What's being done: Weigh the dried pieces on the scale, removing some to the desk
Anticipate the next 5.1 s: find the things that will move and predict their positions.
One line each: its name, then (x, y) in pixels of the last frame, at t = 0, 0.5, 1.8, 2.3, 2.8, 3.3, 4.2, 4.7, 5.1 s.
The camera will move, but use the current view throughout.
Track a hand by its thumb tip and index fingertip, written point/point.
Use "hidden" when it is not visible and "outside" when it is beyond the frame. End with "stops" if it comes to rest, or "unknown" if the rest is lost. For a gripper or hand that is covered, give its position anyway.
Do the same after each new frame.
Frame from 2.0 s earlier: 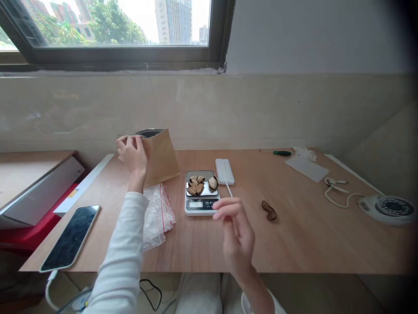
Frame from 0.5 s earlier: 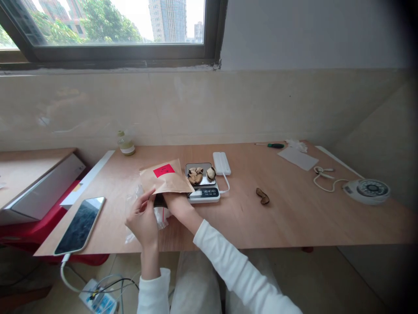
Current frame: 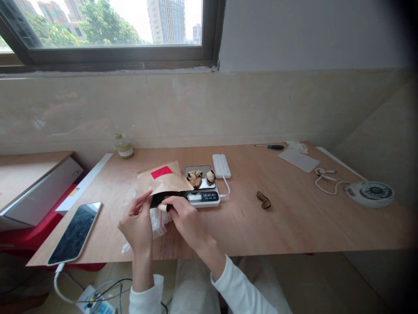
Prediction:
kraft paper pouch: (163, 181) (163, 180) (153, 155) (153, 150) stops
pale lobed dried peel: (195, 175) (195, 175) (195, 175) (195, 175) (195, 175) (195, 175) (197, 176) (198, 173) (188, 166)
small dark and cream dried peel: (165, 208) (210, 177) (199, 167) stops
left hand: (151, 196)/(150, 191) (148, 191)/(145, 188) (127, 137)/(127, 147) (145, 163)/(127, 159) (199, 182)/(188, 174) (196, 184)/(187, 175) (200, 175)/(190, 166) (203, 173)/(192, 163) (195, 168)/(181, 160)
right hand: (171, 208)/(161, 205) (208, 181)/(213, 176) (261, 203)/(256, 201) (260, 203)/(254, 199) (264, 202)/(262, 198) (264, 202)/(265, 196) stops

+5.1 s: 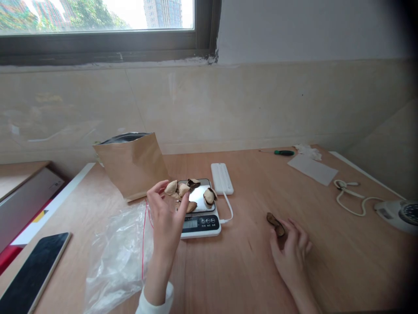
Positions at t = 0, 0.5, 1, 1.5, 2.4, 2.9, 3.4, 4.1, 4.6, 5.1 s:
dark curved dried peel: (276, 225) (276, 225) (276, 225) (276, 225) (277, 227) (277, 222) (212, 181) (203, 188) stops
round pale dried peel: (209, 197) (209, 197) (209, 197) (209, 197) (209, 197) (210, 195) (175, 206) (207, 263) (275, 220) (274, 227)
pale lobed dried peel: (178, 189) (243, 253) (256, 245) (262, 243) (261, 252) stops
left hand: (186, 194)/(168, 183) (247, 270)/(239, 248) (226, 259)/(223, 241) (187, 170)/(187, 162) (196, 184)/(195, 182) (214, 200)/(213, 190) (180, 207)/(178, 202) (213, 267)/(200, 243) (205, 271)/(205, 252) (175, 268)/(178, 263)
right hand: (273, 231)/(279, 221) (248, 250)/(239, 238) (249, 243)/(251, 234) (260, 246)/(254, 231) (275, 229)/(272, 217) (276, 222)/(271, 213) (208, 184)/(209, 181) (210, 290)/(200, 247) (269, 227)/(273, 210) (269, 227)/(270, 213)

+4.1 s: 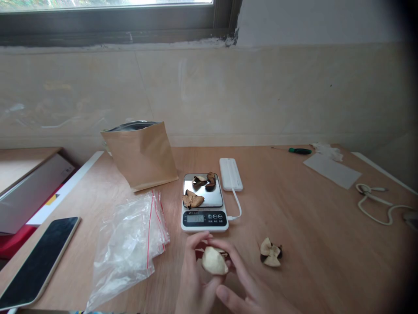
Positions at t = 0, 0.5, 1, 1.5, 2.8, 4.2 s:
kraft paper pouch: (142, 155) (142, 155) (142, 155) (142, 155) (131, 190) (148, 191)
round pale dried peel: (215, 261) (289, 221) (285, 227) (293, 234) stops
left hand: (220, 264)/(206, 238) (211, 267)/(212, 248) (180, 262)/(184, 256) (132, 190)/(120, 178) (137, 197)/(118, 192) (118, 201)/(117, 190)
right hand: (218, 289)/(207, 243) (281, 227)/(286, 210) (279, 227)/(280, 212) (264, 256)/(260, 239) (186, 257)/(173, 232) (138, 204)/(127, 202)

